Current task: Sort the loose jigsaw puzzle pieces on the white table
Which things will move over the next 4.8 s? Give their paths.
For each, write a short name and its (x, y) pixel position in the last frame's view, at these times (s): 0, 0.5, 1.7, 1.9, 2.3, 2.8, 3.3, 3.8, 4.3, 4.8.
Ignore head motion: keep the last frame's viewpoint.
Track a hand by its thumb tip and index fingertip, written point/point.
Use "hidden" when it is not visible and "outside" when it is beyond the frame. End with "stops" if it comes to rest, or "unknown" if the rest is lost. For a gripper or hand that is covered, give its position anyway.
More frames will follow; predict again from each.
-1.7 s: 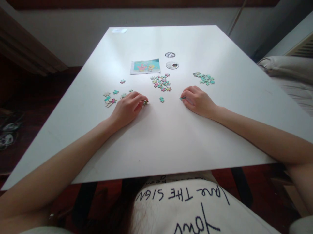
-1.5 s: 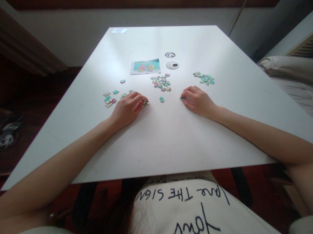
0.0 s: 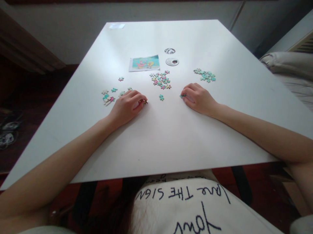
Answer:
green and yellow jigsaw piece: (145, 102) (145, 102) (147, 104) (148, 104) (150, 104) (149, 104) (150, 103) (151, 102) (152, 103) (152, 104)
left hand: (143, 102)/(146, 103) (143, 102)/(147, 103) (145, 104)/(146, 104) (145, 103)/(147, 104) (147, 103)/(147, 104) (147, 105)/(147, 104) (146, 105)/(148, 104) (147, 105)/(150, 102) (148, 105)/(150, 103) (135, 96)/(139, 89)
right hand: (185, 98)/(181, 98) (185, 98)/(181, 98) (185, 98)/(181, 98) (185, 99)/(181, 98) (185, 99)/(180, 98) (185, 99)/(181, 98) (184, 99)/(181, 98) (184, 99)/(181, 98) (184, 99)/(180, 98) (180, 107)/(173, 106)

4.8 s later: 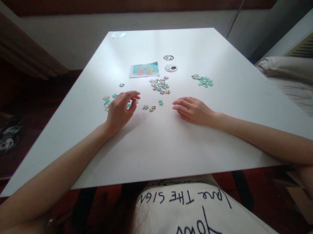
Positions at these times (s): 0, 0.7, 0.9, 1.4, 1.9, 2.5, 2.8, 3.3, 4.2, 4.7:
teal jigsaw piece: (161, 103) (158, 93) hidden hidden hidden hidden hidden hidden hidden hidden
green and yellow jigsaw piece: (152, 109) (146, 106) (147, 106) (147, 107) (150, 108) (152, 109) (161, 111) (161, 111) hidden hidden
left hand: (135, 101)/(139, 94) (142, 108)/(146, 106) (144, 109)/(148, 108) (145, 109)/(149, 107) (144, 108)/(148, 108) (145, 109)/(149, 108) (154, 123)/(162, 113) (156, 123)/(162, 110) (132, 105)/(139, 106) (136, 103)/(140, 103)
right hand: (179, 111)/(172, 110) (165, 111)/(158, 98) (166, 92)/(160, 84) (186, 105)/(179, 99) (188, 101)/(182, 97) (186, 109)/(179, 110) (185, 112)/(176, 110) (177, 136)/(162, 116) (188, 100)/(188, 91) (188, 100)/(185, 93)

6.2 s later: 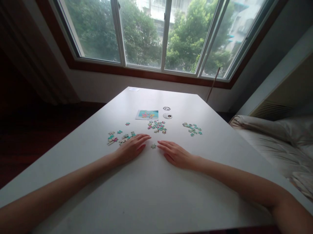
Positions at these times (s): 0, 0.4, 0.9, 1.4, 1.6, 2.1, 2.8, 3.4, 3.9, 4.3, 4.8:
left hand: (144, 144)/(151, 138) (144, 144)/(151, 139) (144, 143)/(151, 139) (141, 142)/(148, 139) (138, 139)/(143, 136) (138, 139)/(144, 137) (138, 139)/(143, 135) (142, 141)/(147, 136) (144, 142)/(146, 135) (144, 141)/(147, 136) (144, 142)/(147, 140)
right hand: (166, 154)/(157, 148) (164, 155)/(157, 152) (183, 144)/(176, 140) stops

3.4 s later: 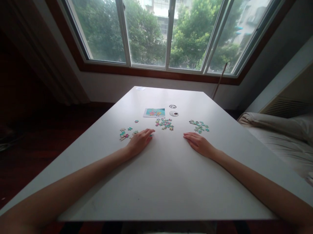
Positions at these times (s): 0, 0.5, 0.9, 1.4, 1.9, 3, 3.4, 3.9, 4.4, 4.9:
left hand: (151, 137)/(155, 133) (152, 138)/(154, 132) (152, 138)/(154, 132) (152, 138)/(155, 136) (149, 136)/(155, 135) (152, 137)/(156, 138) (154, 139)/(157, 138) (156, 140)/(155, 139) (151, 137)/(153, 137) (155, 141)/(152, 141)

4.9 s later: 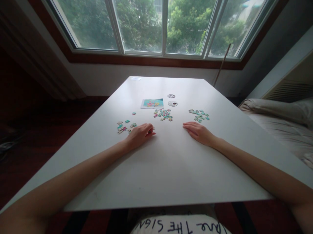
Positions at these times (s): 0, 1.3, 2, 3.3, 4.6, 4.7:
left hand: (154, 132)/(150, 133) (153, 132)/(156, 132) stops

